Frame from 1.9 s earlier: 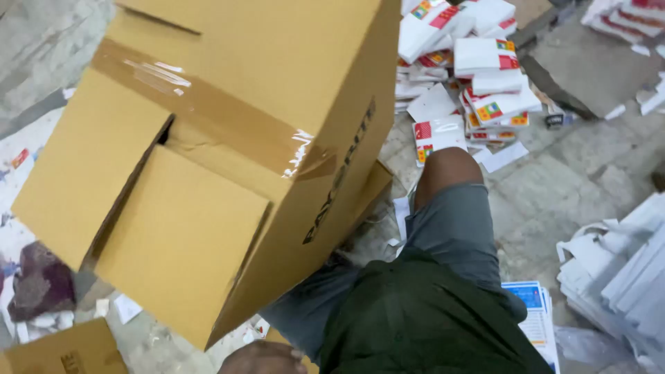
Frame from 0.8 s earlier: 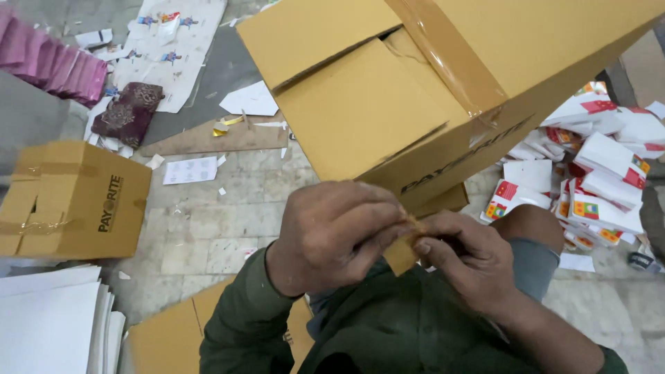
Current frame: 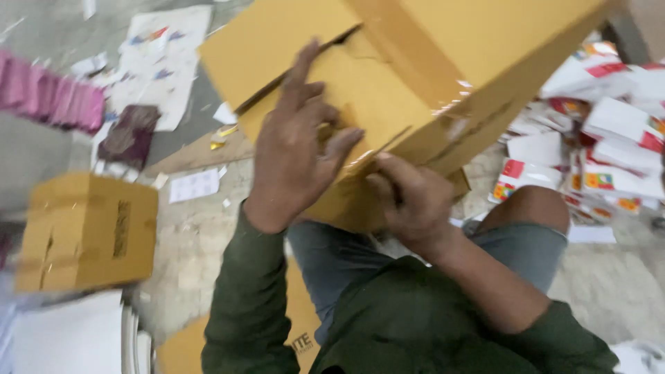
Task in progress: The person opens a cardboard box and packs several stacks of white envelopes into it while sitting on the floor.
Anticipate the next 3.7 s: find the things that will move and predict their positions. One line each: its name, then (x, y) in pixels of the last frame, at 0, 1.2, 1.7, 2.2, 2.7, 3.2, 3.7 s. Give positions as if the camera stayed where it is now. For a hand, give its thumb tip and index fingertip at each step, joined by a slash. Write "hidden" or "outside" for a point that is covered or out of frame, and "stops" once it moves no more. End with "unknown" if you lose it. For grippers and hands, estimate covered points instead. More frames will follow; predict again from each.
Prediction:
large brown Payorite cardboard box: (400, 93) (400, 93) (378, 80) (362, 50) (397, 73) (391, 122) (400, 111)
short strip of brown packing tape: (359, 151) (316, 156) (323, 145) hidden hidden hidden hidden
left hand: (355, 135)/(327, 126) (206, 136)/(183, 113) (276, 135)/(276, 127) (224, 100)/(251, 89) (249, 115)/(265, 101) (258, 115)/(271, 98) (293, 157)/(301, 149)
right hand: (373, 179)/(381, 160) (534, 92)/(570, 61) (577, 24)/(551, 20) outside (521, 145)/(522, 132) (491, 233)/(489, 223) (493, 163)/(525, 133)

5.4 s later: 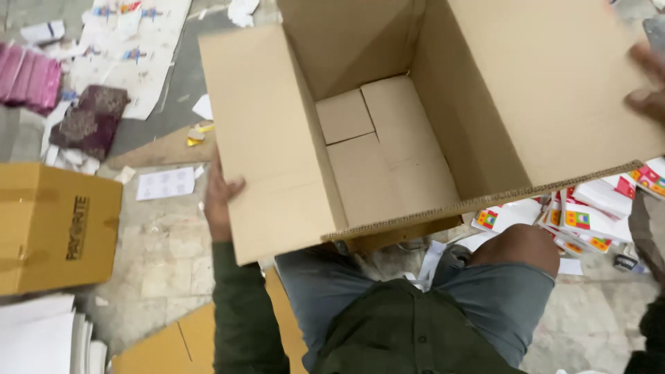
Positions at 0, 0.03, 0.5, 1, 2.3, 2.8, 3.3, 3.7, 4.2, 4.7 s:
large brown Payorite cardboard box: (400, 130) (393, 129) (386, 125) (399, 135) (392, 149) (389, 134) (416, 131) (410, 120) (413, 130) (396, 124)
left hand: (243, 181)/(220, 136) (247, 187)/(223, 149) (268, 178)/(261, 158) (307, 151)/(294, 111) (321, 166)/(332, 160) (324, 161)/(330, 140) (360, 36)/outside (363, 17)/outside (366, 21)/(344, 10) (352, 35)/outside
right hand: (630, 109)/(627, 71) (630, 109)/(627, 71) (519, 156)/(515, 139) (502, 170)/(544, 89) (428, 244)/(421, 177) (422, 230)/(417, 187) (425, 240)/(423, 198) (418, 231)/(416, 198) (428, 217)/(420, 199) (420, 214)/(412, 199)

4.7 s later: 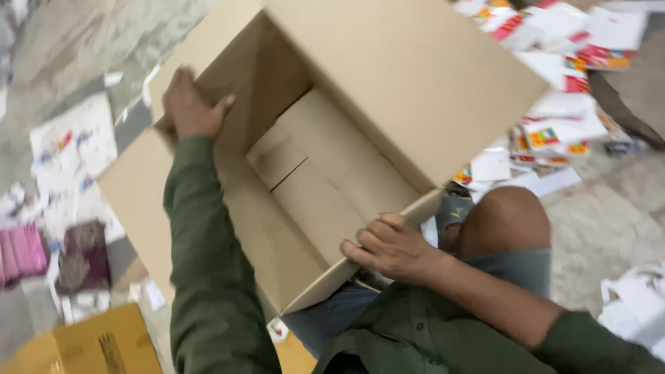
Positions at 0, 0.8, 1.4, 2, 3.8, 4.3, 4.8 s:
large brown Payorite cardboard box: (306, 166) (314, 196) (306, 183) (307, 180) hidden hidden (308, 149)
stack of white envelopes with colorful edge: (561, 130) (561, 130) (561, 130) (561, 130) (580, 130) (610, 159) (637, 222)
white paper band: hidden hidden hidden hidden (588, 132) (611, 156) (641, 223)
left hand: (230, 100)/(189, 71) (251, 219)/(202, 202) (237, 233)/(203, 214) (243, 197)/(235, 188) unknown
right hand: (362, 253)/(345, 245) (390, 175)/(399, 103) (393, 172)/(389, 123) (394, 153)/(383, 141) (571, 137)/(565, 141) (606, 181)/(608, 187) outside

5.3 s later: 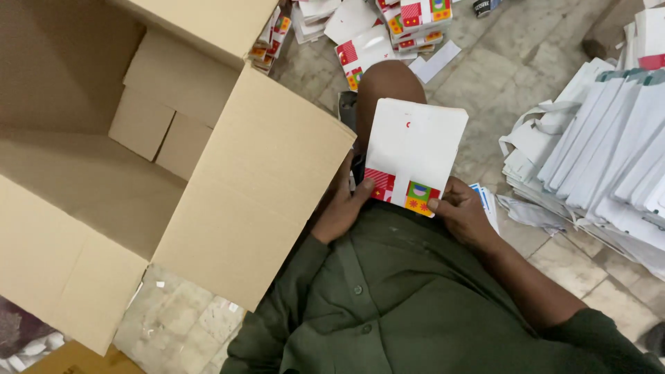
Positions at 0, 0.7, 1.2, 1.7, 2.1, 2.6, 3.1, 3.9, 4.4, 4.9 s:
stack of white envelopes with colorful edge: (414, 156) (415, 158) (417, 148) (406, 158) (418, 163) (389, 169) (396, 165) (393, 165) (389, 159) (387, 160)
white paper band: (410, 156) (410, 166) (420, 161) (413, 176) (484, 164) (474, 167) (463, 121) stops
left hand: (372, 181)/(350, 149) (379, 165)/(376, 150) (392, 163)/(388, 145) (387, 164)/(387, 148) (383, 173)/(385, 152) (365, 177)/(367, 158) (361, 178)/(362, 157) (359, 180)/(361, 160) (354, 176)/(355, 158) (354, 177)/(355, 158)
right hand: (431, 202)/(428, 190) (450, 199)/(448, 198) (456, 161)/(428, 144) (446, 159)/(431, 153) (521, 160)/(520, 163) (516, 165)/(514, 162) (448, 152)/(438, 145) (440, 149)/(440, 137) (426, 175)/(422, 149) (424, 168)/(419, 148)

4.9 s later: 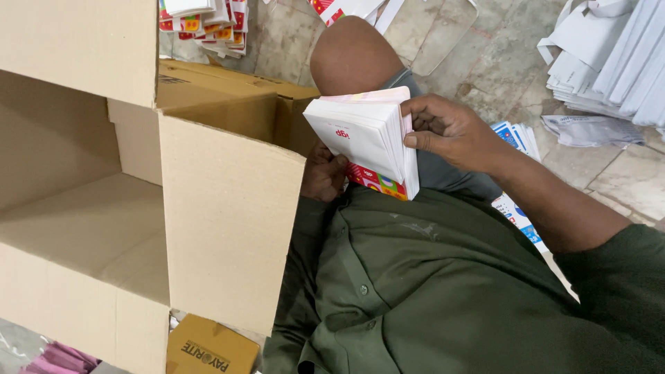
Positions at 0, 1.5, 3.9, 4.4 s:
stack of white envelopes with colorful edge: (364, 142) (373, 159) (393, 156) (399, 173)
left hand: (346, 157)/(343, 134) (351, 170)/(348, 142) (346, 179)/(342, 161) (364, 210)/(358, 175)
right hand: (408, 142)/(397, 117) (412, 175)/(400, 159) (627, 121)/(649, 75) (425, 185)/(432, 148)

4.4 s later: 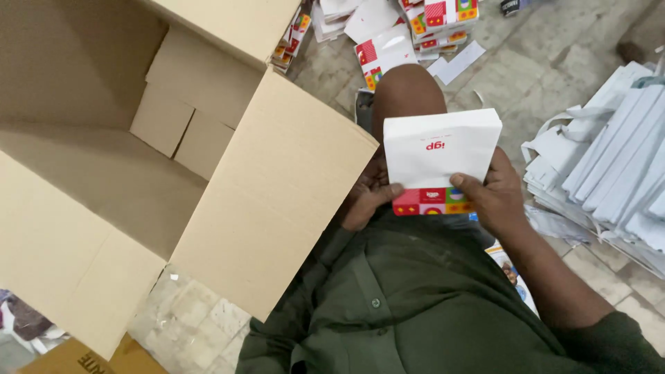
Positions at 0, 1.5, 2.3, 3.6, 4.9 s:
stack of white envelopes with colorful edge: (439, 161) (462, 117) (458, 109) (105, 112) (167, 142)
left hand: (399, 187)/(400, 157) (411, 150)/(407, 145) (411, 136)/(404, 127) (122, 169)/(115, 167) (143, 203)/(135, 181)
right hand: (460, 176)/(470, 148) (461, 145)/(465, 121) (451, 157)/(440, 133) (147, 168)/(136, 139) (208, 163)/(200, 121)

